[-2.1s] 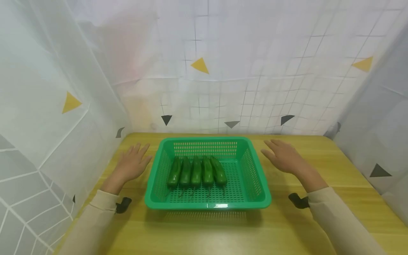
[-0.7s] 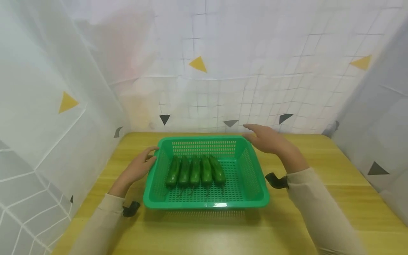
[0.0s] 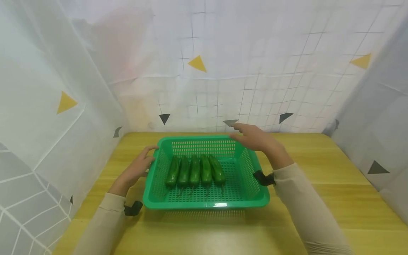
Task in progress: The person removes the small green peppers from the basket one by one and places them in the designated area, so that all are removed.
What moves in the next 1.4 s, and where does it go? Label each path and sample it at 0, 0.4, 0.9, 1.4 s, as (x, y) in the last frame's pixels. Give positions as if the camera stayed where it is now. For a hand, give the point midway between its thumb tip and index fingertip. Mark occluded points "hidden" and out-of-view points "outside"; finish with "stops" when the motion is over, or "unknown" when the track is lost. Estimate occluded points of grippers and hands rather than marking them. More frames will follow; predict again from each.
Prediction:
right hand: (233, 130) (227, 132) (223, 137) (221, 146)

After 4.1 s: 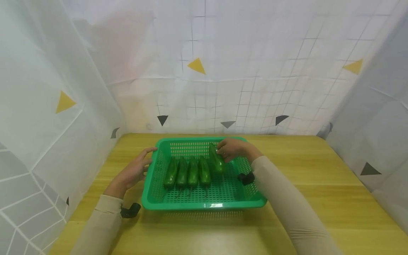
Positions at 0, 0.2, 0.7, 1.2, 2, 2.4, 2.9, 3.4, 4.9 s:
small green pepper: (217, 159) (219, 157) (227, 150) (238, 146) (260, 148) (267, 154) (267, 163) (265, 171) (267, 175)
right hand: (221, 151) (224, 148) (231, 143) (243, 141) (262, 140) (269, 148) (270, 157) (268, 164) (265, 145)

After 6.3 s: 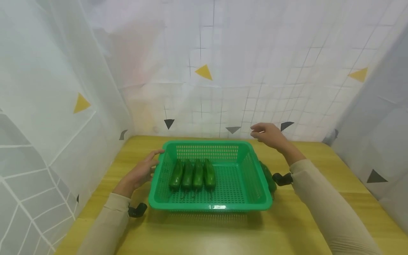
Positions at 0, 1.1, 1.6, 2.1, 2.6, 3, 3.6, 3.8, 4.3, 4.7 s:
right hand: (255, 132) (233, 135) (226, 141) (220, 148) (217, 155) (216, 162) (215, 169) (215, 170) (215, 170) (215, 165)

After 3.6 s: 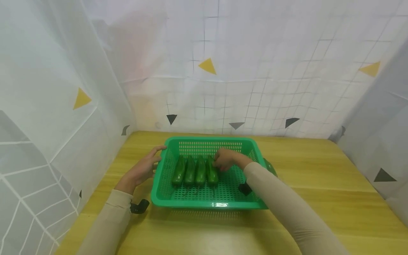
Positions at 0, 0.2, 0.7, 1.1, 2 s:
small green pepper: (212, 172) (212, 173) (214, 172) (214, 169) (216, 158)
right hand: (218, 166) (218, 167) (218, 167) (218, 162) (222, 154)

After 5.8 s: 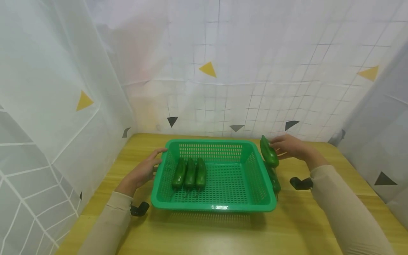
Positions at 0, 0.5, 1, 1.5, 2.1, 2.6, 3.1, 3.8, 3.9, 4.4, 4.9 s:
small green pepper: (269, 153) (274, 158) (280, 164) (283, 170) (283, 175) stops
right hand: (273, 145) (278, 152) (285, 157) (287, 163) (289, 167) (288, 171) (286, 171) (282, 157) (282, 155) (278, 147) (271, 139)

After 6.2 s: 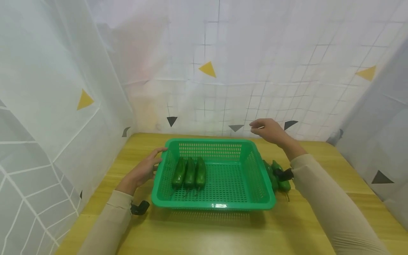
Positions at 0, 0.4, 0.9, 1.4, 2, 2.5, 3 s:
right hand: (255, 128) (249, 127) (239, 130) (228, 137) (218, 146) (213, 152) (211, 156)

